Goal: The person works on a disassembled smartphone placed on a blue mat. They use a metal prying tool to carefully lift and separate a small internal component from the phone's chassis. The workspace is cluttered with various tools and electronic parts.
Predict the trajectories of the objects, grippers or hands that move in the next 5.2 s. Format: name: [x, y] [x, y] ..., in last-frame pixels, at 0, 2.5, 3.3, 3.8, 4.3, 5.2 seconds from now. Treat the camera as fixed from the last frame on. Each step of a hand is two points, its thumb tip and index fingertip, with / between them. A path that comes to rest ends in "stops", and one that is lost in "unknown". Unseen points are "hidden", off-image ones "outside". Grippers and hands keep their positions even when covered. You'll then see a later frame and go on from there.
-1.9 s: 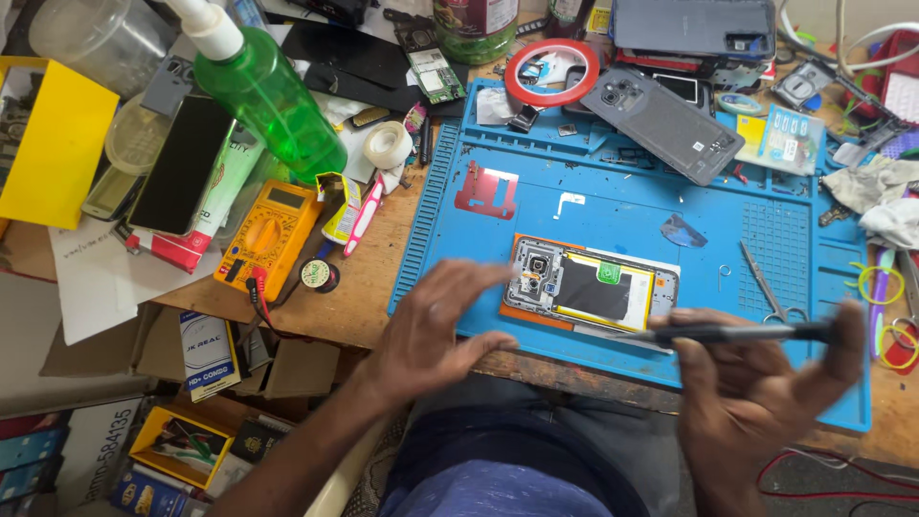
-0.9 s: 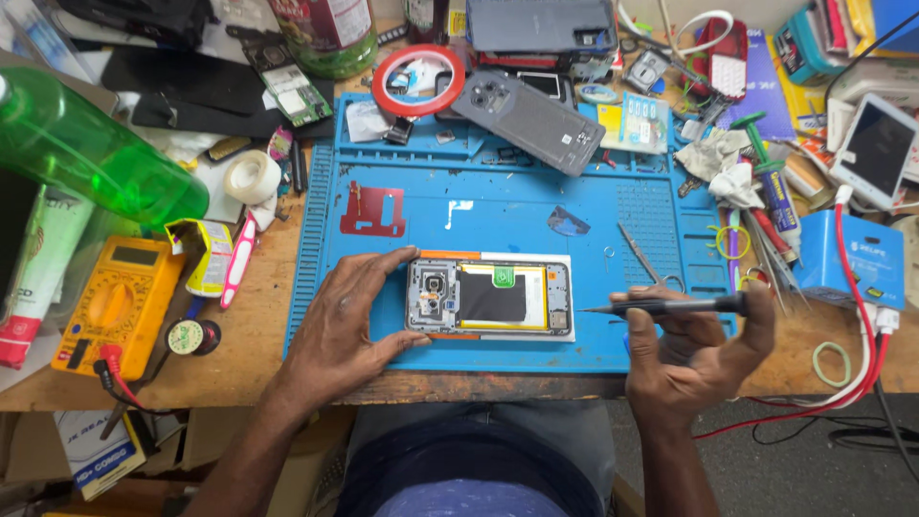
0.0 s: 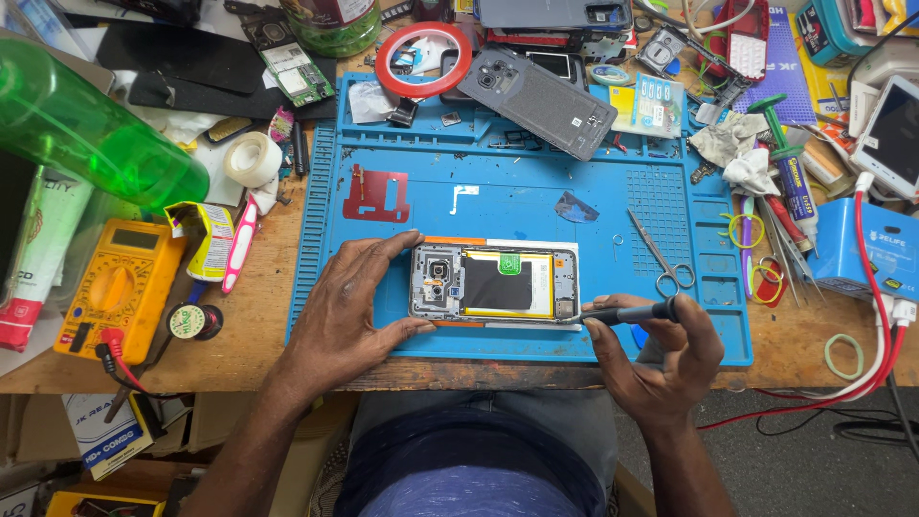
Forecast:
black precision screwdriver: [629, 313] hidden hidden [668, 323] [657, 300] [661, 289]
left hand: [431, 336]/[414, 236] [246, 390]/[220, 370] [268, 301]/[271, 284] [469, 231]/[477, 166] [435, 204]/[438, 156] [424, 202]/[440, 158]

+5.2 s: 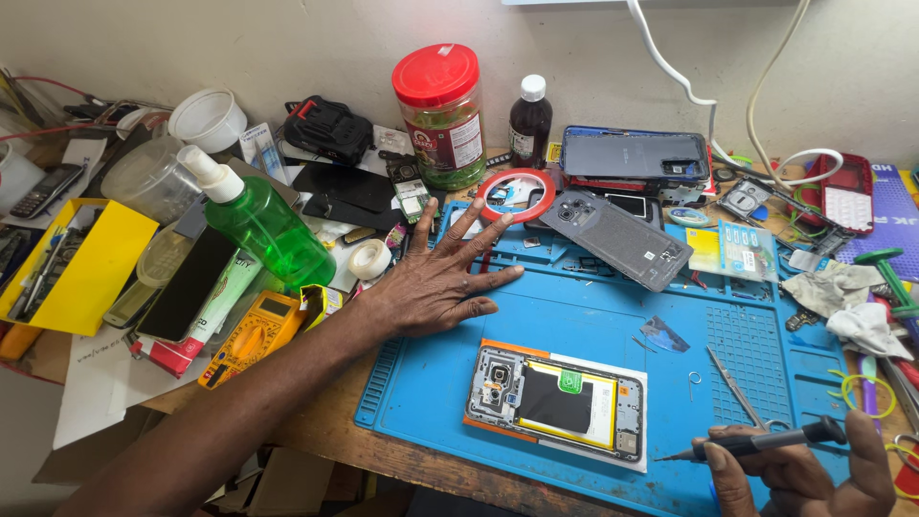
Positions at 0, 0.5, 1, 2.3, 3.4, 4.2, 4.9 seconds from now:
black precision screwdriver: [758, 442] [753, 440] [771, 430] [740, 372] [629, 338] [622, 345] [614, 336]
opened smartphone with exposed battery: [556, 401] [556, 401] [556, 401] [547, 353] [544, 339] stops
flat orange and white box: [557, 406] [557, 406] [557, 406] [548, 365] [545, 350] stops
left hand: [496, 309]/[516, 272] [483, 312]/[500, 269] [488, 339]/[508, 273] [513, 391]/[528, 321] [568, 384]/[563, 311] [603, 365]/[632, 304] [613, 377]/[647, 305]
right hand: [727, 447]/[845, 418] [724, 445]/[842, 417] [722, 440]/[857, 412] [701, 388]/[818, 337] [610, 359]/[641, 306] [626, 367]/[636, 315] [616, 360]/[626, 304]

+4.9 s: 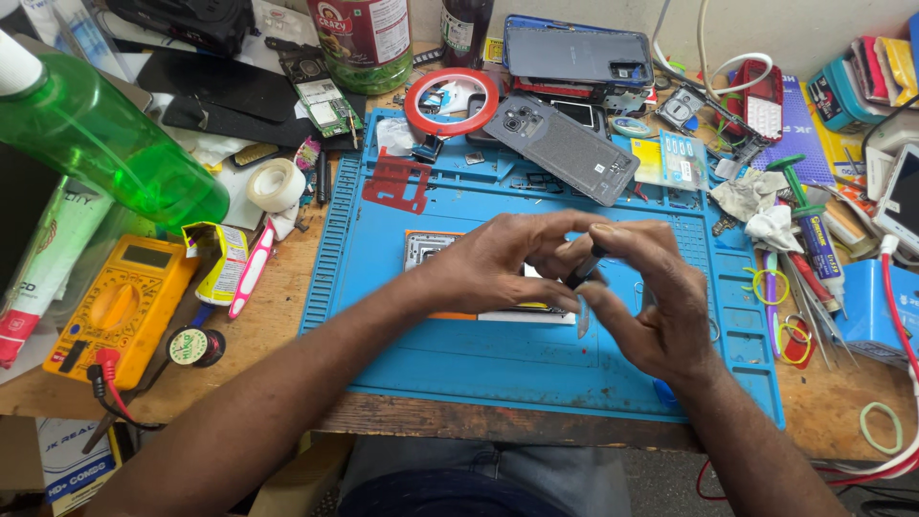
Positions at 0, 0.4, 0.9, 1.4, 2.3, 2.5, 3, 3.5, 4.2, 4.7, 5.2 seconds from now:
black precision screwdriver: [583, 269] [589, 275] [593, 271] [608, 276] [684, 243] [715, 231] [739, 220] [701, 221] [623, 266] [606, 268] [606, 270]
left hand: [580, 310]/[611, 232] [571, 312]/[616, 237] [583, 313]/[608, 241] [588, 314]/[615, 242] [566, 313]/[565, 305] [566, 302]/[566, 298] [549, 294]/[560, 282] [492, 167]/[490, 167] [574, 300]/[578, 272] [580, 309]/[587, 280] [584, 304]/[569, 284]
right hand: [581, 293]/[600, 233] [580, 298]/[601, 241] [580, 305]/[601, 240] [585, 306]/[610, 231] [644, 269]/[766, 176] [674, 249]/[826, 163] [686, 238]/[850, 155] [666, 239]/[800, 140] [603, 285]/[638, 212] [591, 290]/[619, 220] [592, 302]/[605, 237]

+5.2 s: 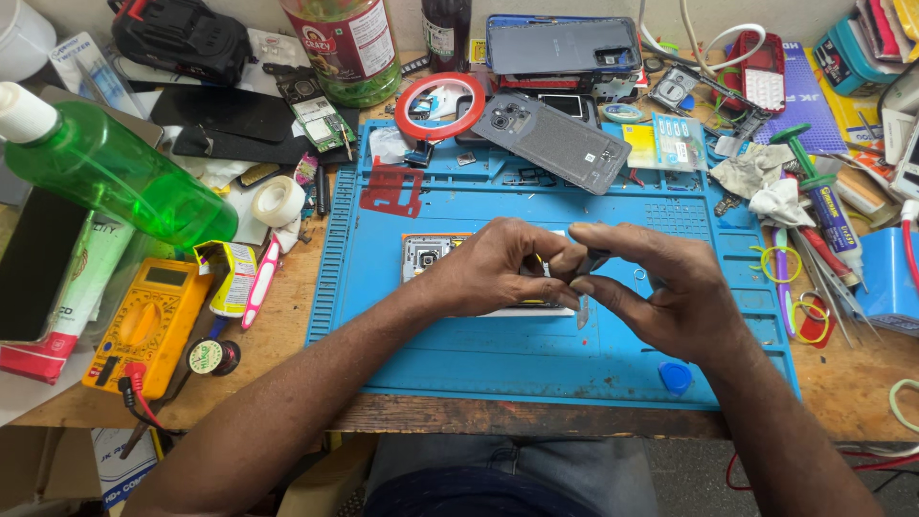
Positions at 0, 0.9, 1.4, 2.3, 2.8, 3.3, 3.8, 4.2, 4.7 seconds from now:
black precision screwdriver: [586, 267] [590, 274] [590, 270] [601, 249] [645, 227] [642, 229] [615, 236] [597, 242] [592, 242]
left hand: [573, 303]/[559, 284] [579, 309]/[598, 258] [580, 299]/[589, 240] [548, 291]/[550, 277] [542, 263]/[539, 252] [456, 185]/[466, 180] [499, 227]/[506, 206] [539, 304]/[554, 255] [539, 307]/[554, 256]
right hand: [578, 300]/[580, 235] [578, 301]/[585, 246] [579, 298]/[582, 233] [585, 278]/[617, 182] [626, 251]/[698, 153] [627, 250]/[701, 152] [602, 254]/[641, 174] [584, 261]/[607, 188] [584, 259]/[607, 188]

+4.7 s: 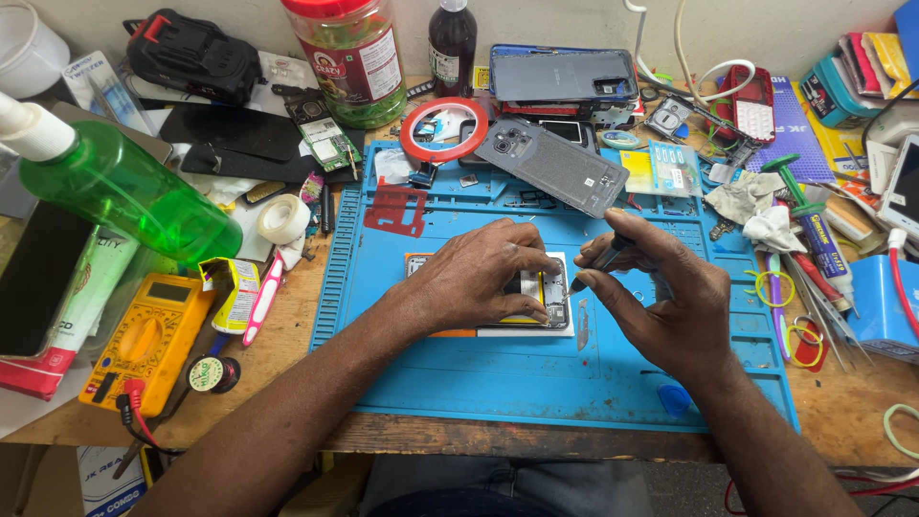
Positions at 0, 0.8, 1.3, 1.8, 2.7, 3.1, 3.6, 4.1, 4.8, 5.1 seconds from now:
black precision screwdriver: [595, 264] [597, 262] [593, 256] [603, 258] [609, 262] [608, 269] [603, 263] [610, 249] [659, 227] [663, 235]
opened smartphone with exposed battery: [487, 293] [489, 291] [486, 291] [488, 295] [478, 301] [473, 287] [472, 309] [486, 301] stops
left hand: [540, 326]/[555, 276] [558, 292]/[576, 256] [587, 294]/[600, 232] [602, 304]/[626, 242] [541, 289]/[553, 263] [498, 281]/[498, 264] [518, 294]/[521, 266] [552, 302]/[573, 263] [537, 266]/[553, 238] [463, 201]/[464, 172]
right hand: [586, 280]/[610, 212] [576, 281]/[599, 219] [576, 284]/[599, 214] [588, 277]/[609, 215] [586, 287]/[612, 220] [589, 296]/[617, 240] [576, 289]/[601, 214] [592, 277]/[637, 185] [633, 254]/[727, 154] [637, 260]/[729, 159]

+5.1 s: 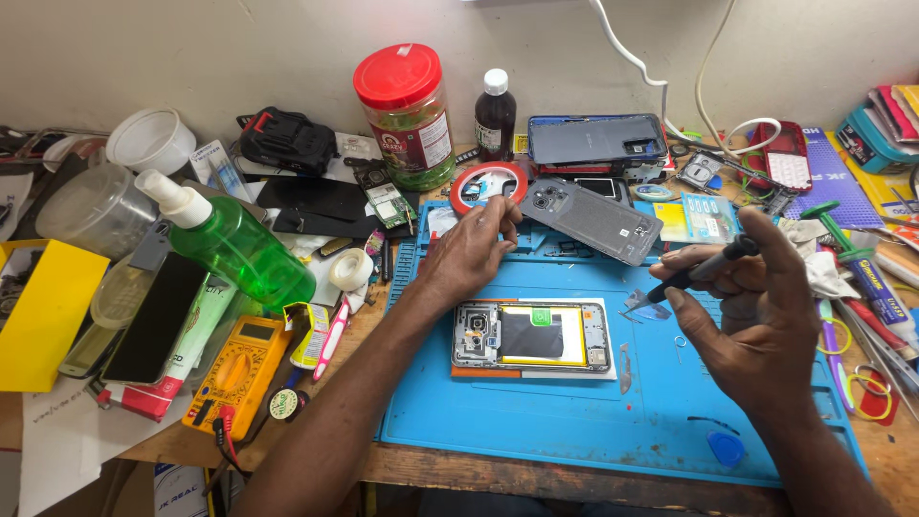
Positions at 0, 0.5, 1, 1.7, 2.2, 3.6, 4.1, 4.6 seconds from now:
black precision screwdriver: [692, 274] [649, 286] [628, 300] [604, 313] [596, 293] [612, 304] [634, 290] [669, 271]
left hand: [508, 247]/[508, 222] [538, 262]/[543, 238] [598, 335]/[610, 296] [598, 340]/[615, 277] [611, 334]/[617, 257] [596, 341]/[613, 285] [579, 343]/[581, 325] [513, 250]/[517, 246]
right hand: [671, 298]/[745, 206] [633, 313]/[673, 236] [613, 327]/[637, 252] [602, 335]/[605, 283] [598, 315]/[590, 260] [604, 330]/[603, 264] [629, 307]/[653, 226] [662, 284]/[719, 198]

